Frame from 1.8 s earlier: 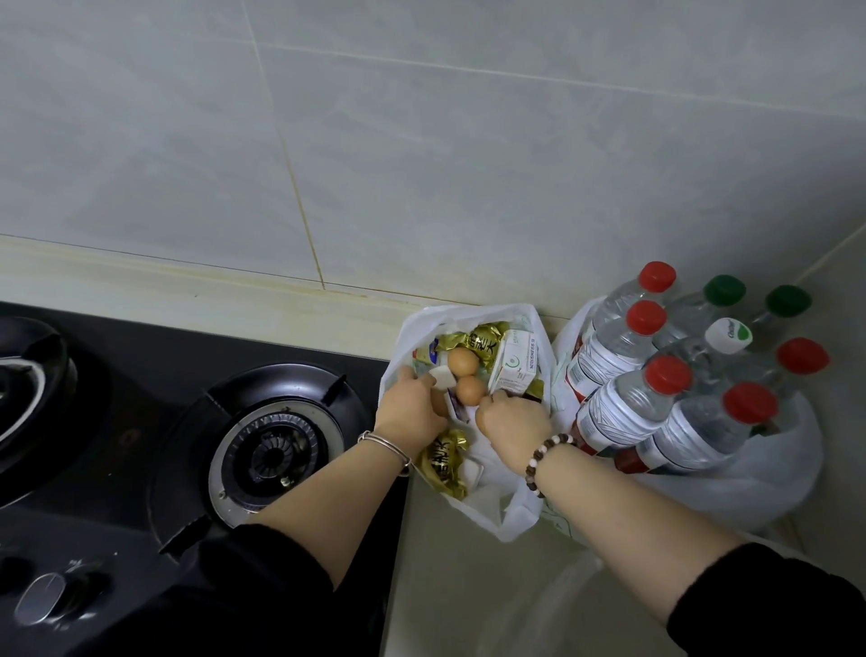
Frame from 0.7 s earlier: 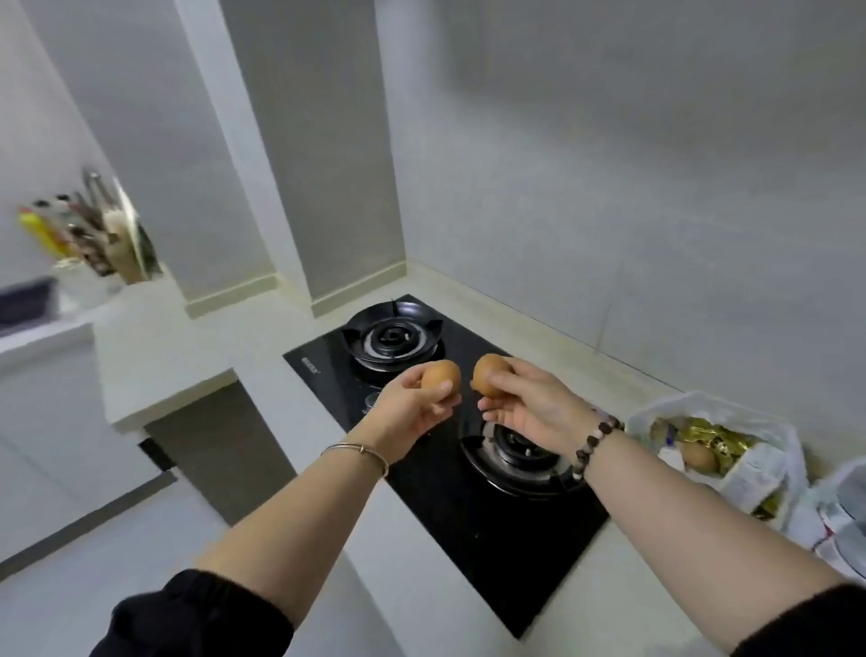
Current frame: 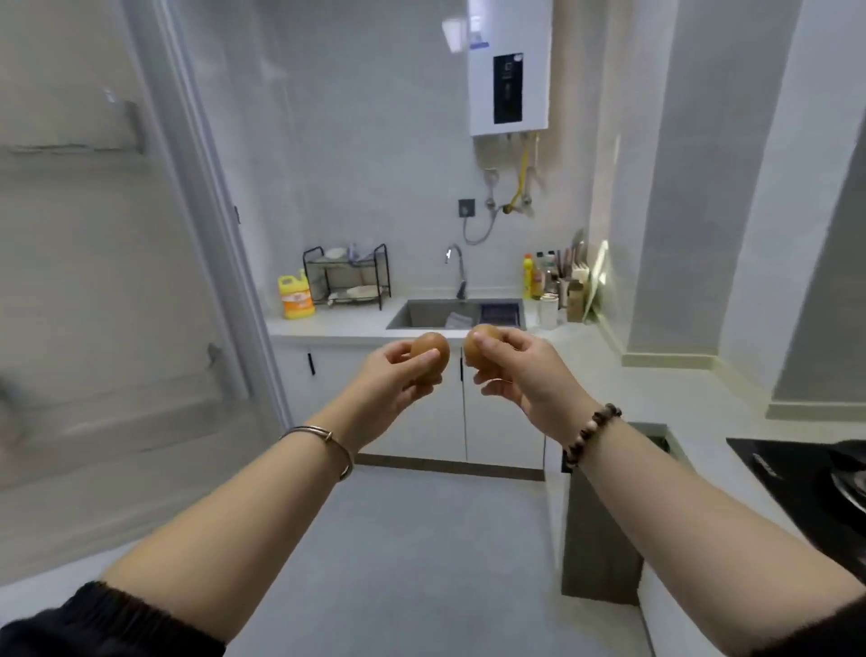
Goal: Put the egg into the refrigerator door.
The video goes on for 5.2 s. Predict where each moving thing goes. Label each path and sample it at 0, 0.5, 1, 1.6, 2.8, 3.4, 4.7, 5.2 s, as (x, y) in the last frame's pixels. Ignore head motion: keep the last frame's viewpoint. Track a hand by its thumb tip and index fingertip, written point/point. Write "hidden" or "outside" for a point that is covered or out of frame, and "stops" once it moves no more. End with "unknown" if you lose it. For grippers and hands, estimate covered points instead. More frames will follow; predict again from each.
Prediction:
brown egg: (430, 352) (145, 237) outside outside outside outside outside outside
brown egg: (483, 347) (202, 224) outside outside outside outside outside outside
left hand: (438, 358)/(438, 347) (157, 231)/(159, 226) outside outside outside outside outside outside
right hand: (474, 338)/(473, 335) (178, 223)/(185, 203) outside outside outside outside outside outside

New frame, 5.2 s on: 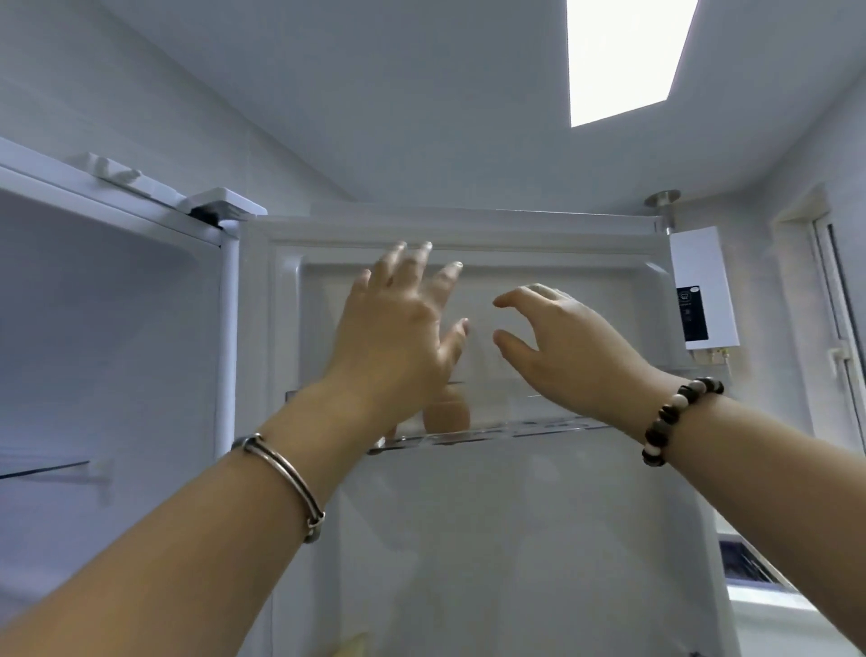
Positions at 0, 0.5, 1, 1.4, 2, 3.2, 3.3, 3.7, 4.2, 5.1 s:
left hand: (465, 311)/(456, 249) (818, 308)/(778, 223) outside unknown
right hand: (493, 328)/(492, 296) (823, 338)/(828, 272) outside unknown

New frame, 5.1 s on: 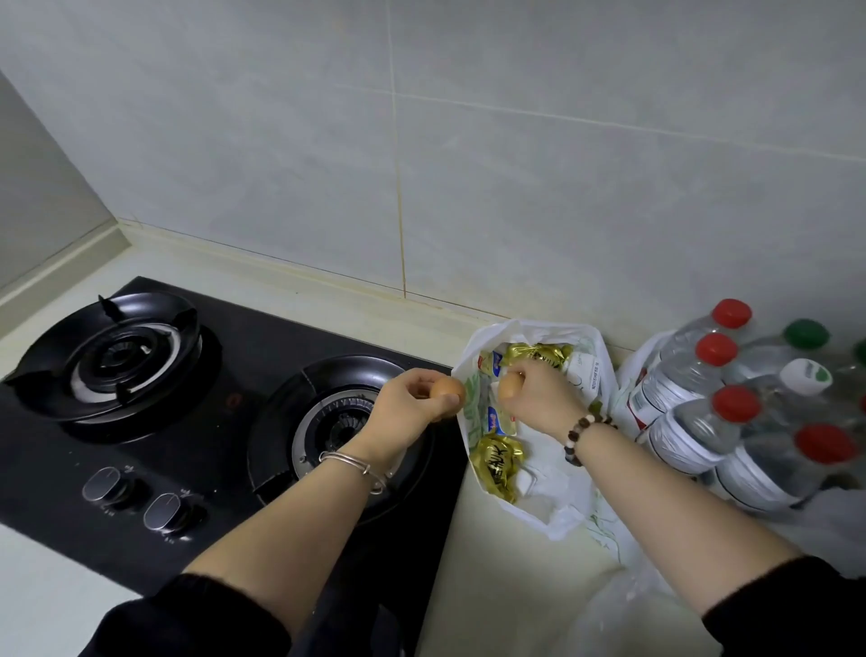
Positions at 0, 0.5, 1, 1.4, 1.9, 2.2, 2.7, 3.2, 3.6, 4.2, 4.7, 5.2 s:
brown egg: (447, 394) (291, 456) hidden hidden hidden hidden hidden hidden hidden hidden hidden hidden
brown egg: (511, 387) (359, 425) hidden hidden hidden hidden hidden hidden hidden hidden hidden hidden
left hand: (456, 399)/(450, 386) (285, 441)/(309, 439) unknown
right hand: (506, 391)/(508, 373) (344, 421)/(334, 409) unknown

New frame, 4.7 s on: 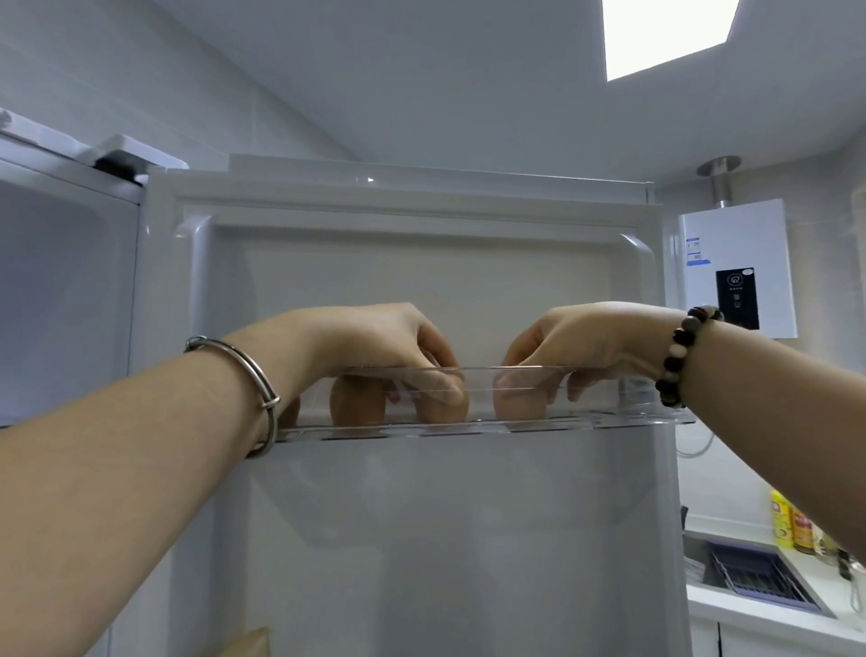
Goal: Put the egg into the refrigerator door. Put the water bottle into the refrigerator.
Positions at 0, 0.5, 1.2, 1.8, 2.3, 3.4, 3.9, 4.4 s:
left hand: (461, 397)/(462, 390) (470, 369)/(474, 359) (793, 387)/(756, 300) unknown
right hand: (492, 390)/(502, 396) (492, 343)/(511, 360) (861, 387)/(861, 318) unknown

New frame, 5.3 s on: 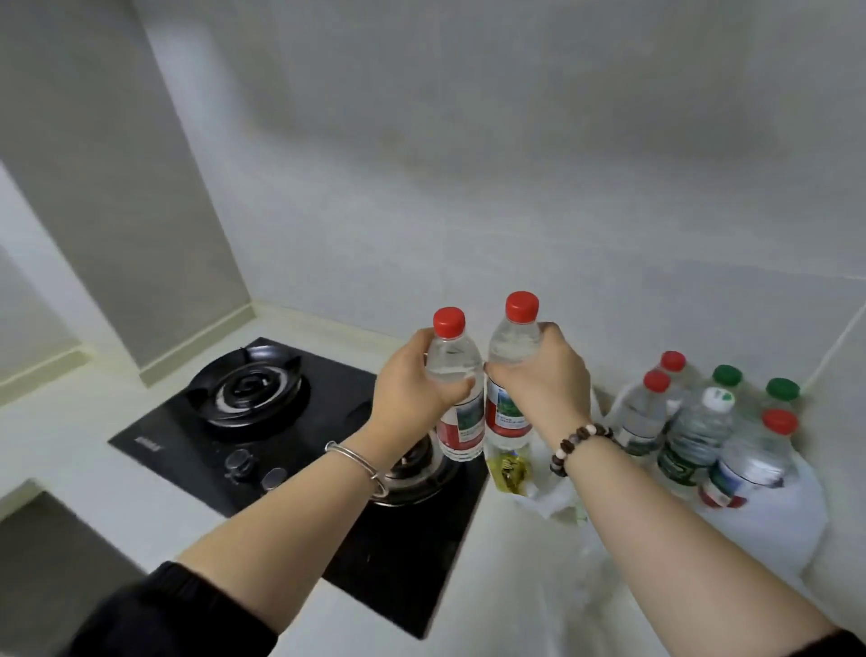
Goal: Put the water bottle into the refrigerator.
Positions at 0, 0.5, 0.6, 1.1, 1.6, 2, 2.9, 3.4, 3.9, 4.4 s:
red-capped water bottle: (456, 386) outside outside hidden hidden hidden hidden hidden hidden hidden
red-capped water bottle: (511, 373) outside outside hidden hidden hidden hidden hidden hidden hidden
left hand: (472, 373)/(454, 340) outside outside unknown
right hand: (486, 357)/(519, 334) outside outside unknown

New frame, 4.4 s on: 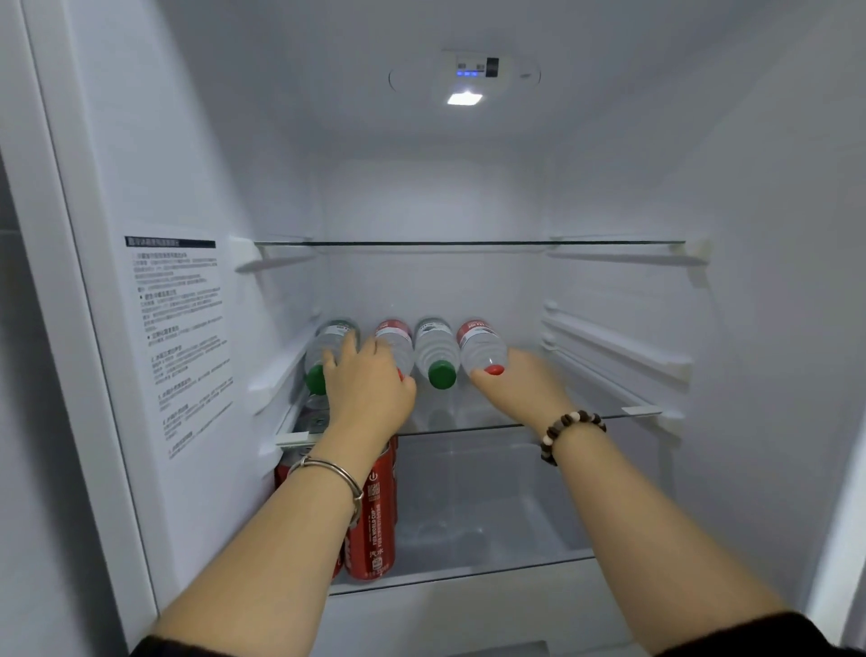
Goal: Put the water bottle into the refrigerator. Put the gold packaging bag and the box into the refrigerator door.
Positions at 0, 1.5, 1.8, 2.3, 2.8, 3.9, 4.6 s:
red-capped water bottle: (394, 347) (373, 339) (371, 339) (369, 354) (369, 354) hidden hidden
red-capped water bottle: (482, 348) (462, 345) (462, 346) (462, 351) (462, 351) hidden hidden
left hand: (405, 366)/(382, 332) (434, 367)/(422, 333) (435, 363)/(417, 326) (441, 357)/(429, 315) (594, 357)/(582, 289) unknown
right hand: (475, 368)/(489, 386) (470, 350)/(488, 329) (473, 351)/(489, 328) (490, 343)/(515, 316) (712, 316)/(752, 272) unknown

